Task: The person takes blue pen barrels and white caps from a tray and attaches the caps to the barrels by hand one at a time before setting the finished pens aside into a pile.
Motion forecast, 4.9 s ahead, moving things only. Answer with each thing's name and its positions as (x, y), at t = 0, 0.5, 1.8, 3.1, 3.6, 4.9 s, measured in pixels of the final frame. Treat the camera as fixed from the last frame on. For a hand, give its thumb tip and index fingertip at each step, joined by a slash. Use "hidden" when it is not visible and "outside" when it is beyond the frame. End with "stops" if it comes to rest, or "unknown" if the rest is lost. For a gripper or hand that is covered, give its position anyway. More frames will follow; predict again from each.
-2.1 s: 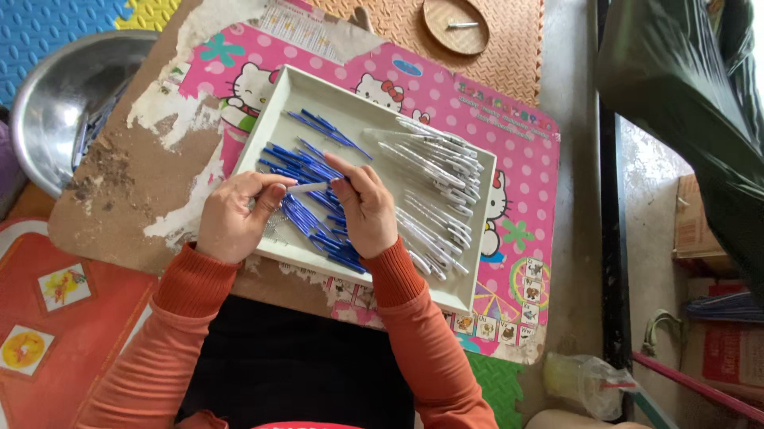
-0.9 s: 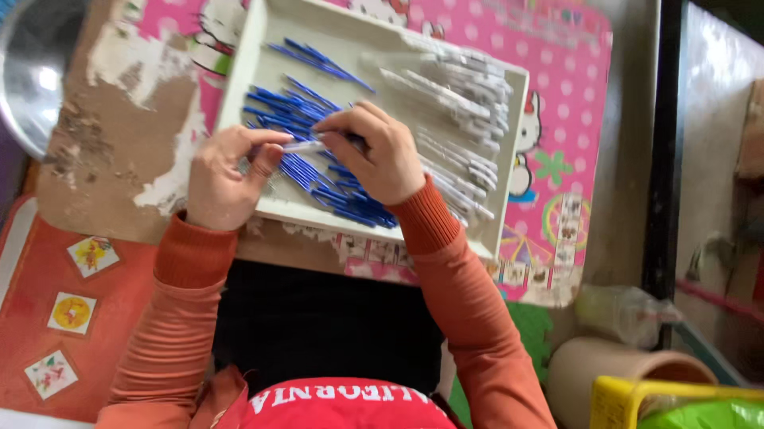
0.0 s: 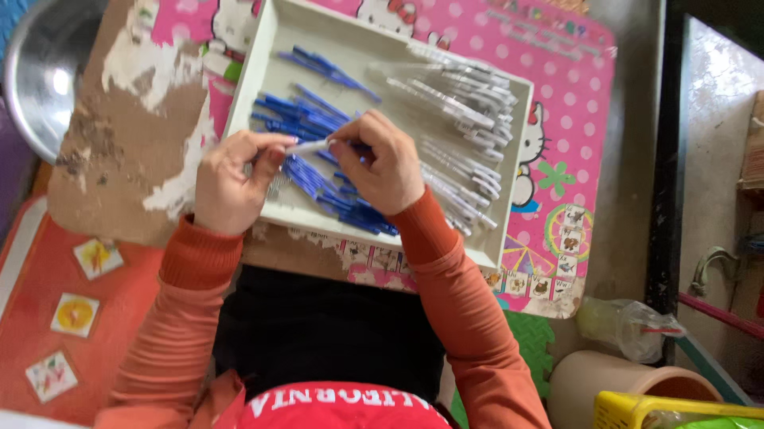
white translucent pen barrel: (302, 148) (306, 159) (309, 140) (309, 145) (303, 150) (286, 132)
blue pen plunger: hidden hidden (352, 116) (345, 127) (346, 126) (314, 95)
left hand: (285, 147)/(294, 142) (296, 155)/(303, 150) (287, 156)/(302, 138) (293, 161)/(310, 145) (298, 162)/(307, 146) (279, 149)/(287, 133)
right hand: (334, 144)/(335, 140) (334, 160)/(315, 139) (372, 110)/(370, 105) (357, 120)/(359, 123) (343, 131)/(353, 124) (377, 133)/(365, 111)

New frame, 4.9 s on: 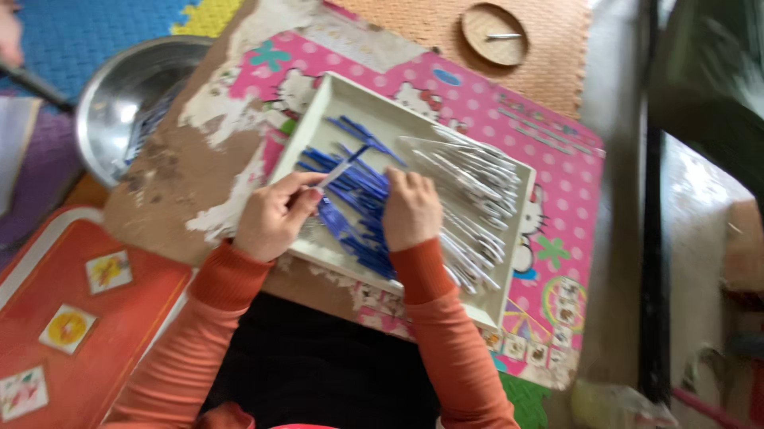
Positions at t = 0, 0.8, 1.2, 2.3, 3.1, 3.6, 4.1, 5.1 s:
white translucent pen barrel: (327, 180) (331, 184) (332, 185) (328, 179) (336, 186) (338, 191) stops
blue pen plunger: (357, 154) (364, 161) (364, 162) (358, 153) (366, 157) (376, 173) (381, 180) (374, 184)
left hand: (319, 193)/(327, 181) (322, 195)/(328, 187) (325, 193)/(329, 186) (316, 193)/(329, 185) (332, 201)/(338, 188) (325, 202)/(338, 196) stops
right hand: (398, 191)/(391, 171) (368, 188)/(361, 176) (356, 190)/(355, 187) (367, 185)/(356, 173) (361, 186)/(352, 175) (391, 172)/(385, 165) (402, 173)/(403, 171) (383, 179)/(387, 177)

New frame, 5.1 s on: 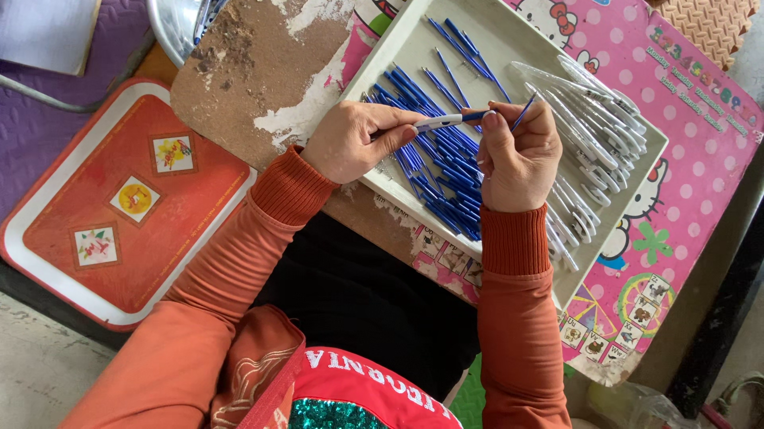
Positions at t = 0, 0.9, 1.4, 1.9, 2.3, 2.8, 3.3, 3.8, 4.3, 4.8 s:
white translucent pen barrel: (430, 123) (429, 106) (433, 110) (431, 116) (431, 120) (367, 66) (388, 80) (408, 96) (426, 120) (430, 124)
blue pen plunger: (476, 116) (478, 89) (481, 92) (477, 92) (489, 109) (496, 113) (482, 116) (479, 117) (491, 115) (480, 119)
thin blue ink refill: (523, 113) hidden hidden hidden hidden (547, 114) (536, 111) (533, 116) (550, 125) (536, 124)
thin blue ink refill with spring: hidden hidden hidden hidden hidden (379, 93) (395, 101) (405, 109) hidden hidden
left hand: (413, 130)/(430, 124) (413, 115)/(427, 109) (417, 120)/(430, 109) (417, 128)/(430, 111) (417, 131)/(430, 126) (374, 73)/(375, 59) (391, 92)/(402, 63) (406, 113)/(419, 88) (415, 125)/(434, 109) (416, 128)/(435, 113)
right hand: (490, 111)/(494, 111) (478, 118)/(465, 106) (459, 118)/(456, 98) (462, 121)/(459, 102) (526, 105)/(515, 102) (526, 105)/(518, 106) (510, 106)/(505, 108) (509, 108)/(503, 113) (531, 115)/(521, 116) (508, 110)/(503, 109)

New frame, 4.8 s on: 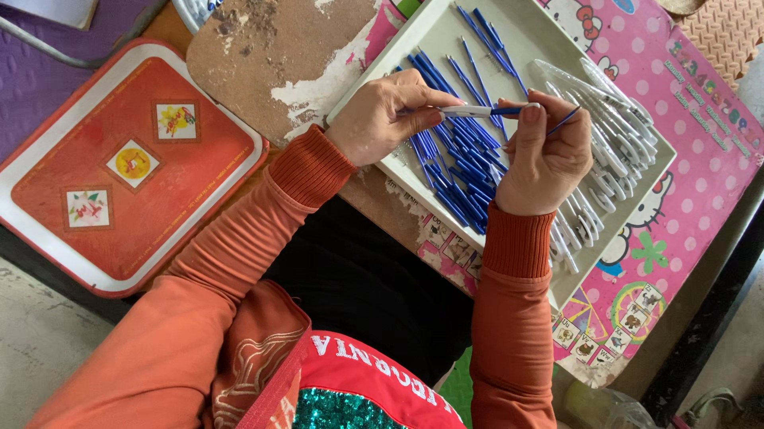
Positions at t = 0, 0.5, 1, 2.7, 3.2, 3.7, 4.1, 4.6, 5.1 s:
white translucent pen barrel: (454, 112) (453, 111) (474, 108) hidden (443, 49) (432, 54) (466, 78) (446, 76) (444, 80)
blue pen plunger: (507, 111) (498, 111) (529, 109) hidden hidden hidden hidden hidden hidden
thin blue ink refill: (563, 120) (549, 117) (580, 117) (499, 124) (501, 130) (502, 134) (510, 142) (521, 135) (532, 126)
thin blue ink refill with spring: hidden hidden (456, 109) hidden hidden (462, 116) (467, 112) (473, 111) (466, 112)
right hand: (537, 103)/(531, 103) (520, 103)/(513, 106) (558, 103)/(549, 113) (474, 123)/(478, 117) (479, 124)/(479, 127) (483, 121)/(492, 113) (490, 111)/(496, 110) (526, 110)/(537, 94) (491, 116)/(493, 114)

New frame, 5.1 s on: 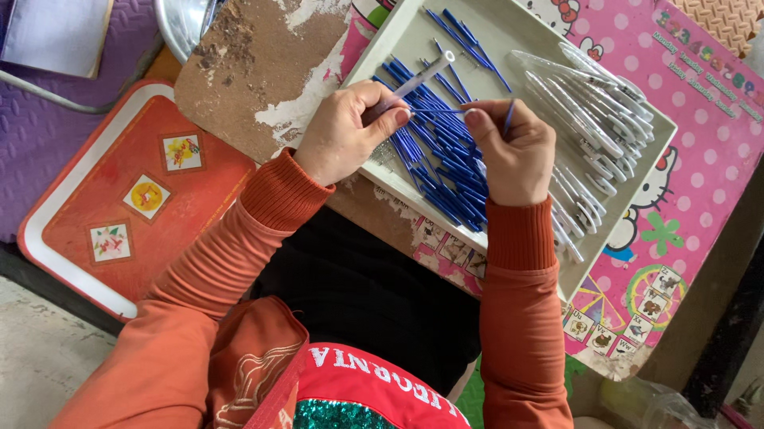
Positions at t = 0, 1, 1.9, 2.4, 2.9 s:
white translucent pen barrel: (413, 82) (384, 78) (421, 104) (420, 111) (425, 117)
blue pen plunger: hidden (509, 147) (502, 121) (498, 105) (489, 107)
thin blue ink refill: (509, 117) (558, 112) (523, 120) (571, 131) (565, 132)
thin blue ink refill with spring: (439, 111) (473, 90) (400, 104) hidden hidden
left hand: (408, 113)/(406, 111) (365, 84)/(375, 78) (403, 112)/(409, 98) (413, 122)/(417, 108) (410, 129)/(419, 115)
right hand: (466, 111)/(468, 110) (517, 99)/(514, 108) (477, 110)/(486, 94) (540, 98)/(542, 106) (527, 98)/(531, 106)

